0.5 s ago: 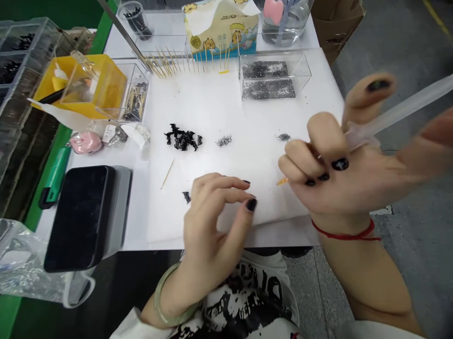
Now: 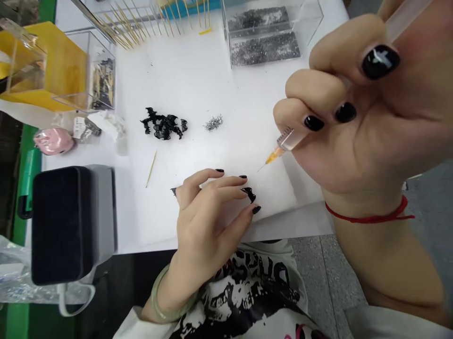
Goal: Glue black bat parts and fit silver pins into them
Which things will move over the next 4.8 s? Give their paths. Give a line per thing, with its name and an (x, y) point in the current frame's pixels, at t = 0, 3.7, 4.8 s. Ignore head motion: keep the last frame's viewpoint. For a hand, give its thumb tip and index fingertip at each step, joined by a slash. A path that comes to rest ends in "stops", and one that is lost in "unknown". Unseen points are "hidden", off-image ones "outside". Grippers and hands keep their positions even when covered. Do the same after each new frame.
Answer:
clear glue syringe with orange needle: (347, 89) hidden (300, 129)
left hand: (242, 200)/(244, 199) (242, 198)/(239, 215) (242, 201)/(244, 218)

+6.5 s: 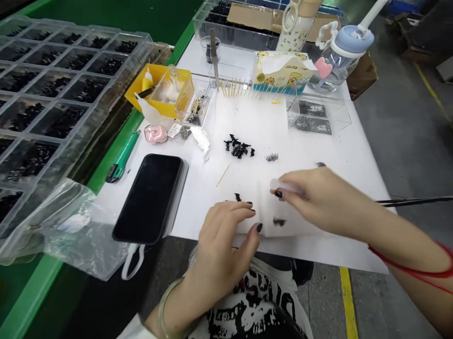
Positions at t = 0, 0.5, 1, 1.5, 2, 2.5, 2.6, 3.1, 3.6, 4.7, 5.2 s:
clear glue syringe with orange needle: (289, 188) (326, 185) (393, 178) (379, 166) (350, 174) (389, 166) (388, 166) (362, 174) (336, 186) (332, 187) (332, 187)
small black bat part: (279, 222) hidden hidden hidden hidden hidden hidden (294, 218) (293, 213) stops
left hand: (250, 220)/(257, 215) (244, 259)/(242, 253) (248, 257)/(248, 245) (275, 297)/(291, 300) (287, 220)/(306, 213) (290, 217)/(301, 221) (287, 218)/(301, 220) (286, 220)/(290, 214) (285, 216)/(286, 213) (288, 213)/(285, 213) (284, 212)/(286, 213)

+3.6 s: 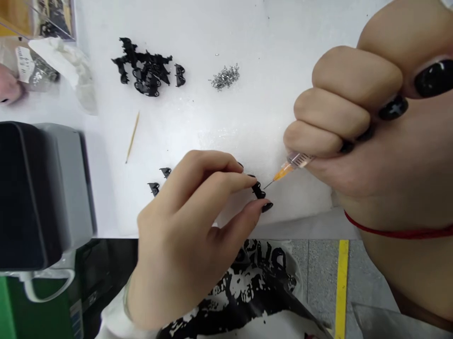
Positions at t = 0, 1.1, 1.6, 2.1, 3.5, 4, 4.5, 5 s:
clear glue syringe with orange needle: (368, 108) (353, 117) (355, 116) hidden (375, 77) hidden hidden hidden
small black bat part: (258, 189) (258, 189) (258, 189) (258, 189) (256, 190) (135, 205) (136, 200) (137, 196)
left hand: (251, 191)/(250, 188) (254, 187)/(248, 188) (247, 186)/(250, 188) (252, 190)/(251, 184) (238, 192)/(249, 187) (131, 208)/(135, 197) (141, 152)/(139, 127) (177, 89)/(160, 74)

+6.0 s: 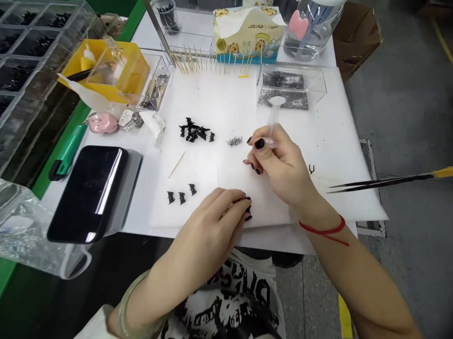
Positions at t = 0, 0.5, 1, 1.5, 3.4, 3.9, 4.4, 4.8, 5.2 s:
clear glue syringe with orange needle: (269, 141) (333, 119) (323, 128) (310, 156) (292, 159) (300, 169) (311, 180) (306, 159) (301, 161)
left hand: (242, 212)/(254, 204) (243, 212)/(254, 204) (242, 206)/(247, 197) (240, 205)/(246, 202) (239, 203)/(245, 203) (239, 203)/(247, 203) (241, 203)/(250, 203) (238, 205)/(250, 200) (243, 204)/(246, 202)
right hand: (256, 137)/(254, 147) (355, 87)/(337, 105) (352, 91)/(343, 98) (365, 91)/(326, 154) (347, 116)/(306, 130) unknown

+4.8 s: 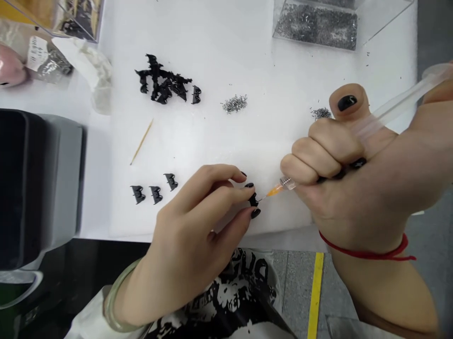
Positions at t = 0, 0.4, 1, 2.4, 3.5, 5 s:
clear glue syringe with orange needle: (354, 135) (347, 138) (336, 143) (378, 124) (312, 111) (385, 94)
small black bat part: (253, 200) (253, 200) (253, 199) (253, 200) (126, 197) (126, 197)
left hand: (237, 202)/(257, 199) (244, 201)/(250, 199) (243, 200)/(247, 198) (247, 203)/(257, 197) (154, 129)/(151, 112) (250, 220)/(260, 205)

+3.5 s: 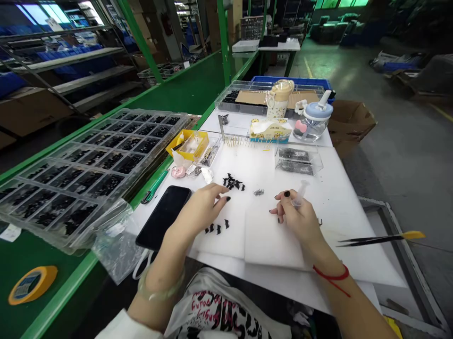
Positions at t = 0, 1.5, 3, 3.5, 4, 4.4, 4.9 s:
clear glue syringe with orange needle: (294, 201) (318, 198) (299, 216) (300, 214) stops
left hand: (227, 199)/(226, 192) (266, 254)/(272, 246) (262, 247)/(264, 251) stops
right hand: (277, 193)/(273, 199) (363, 183)/(326, 205) (290, 182)/(309, 217) unknown

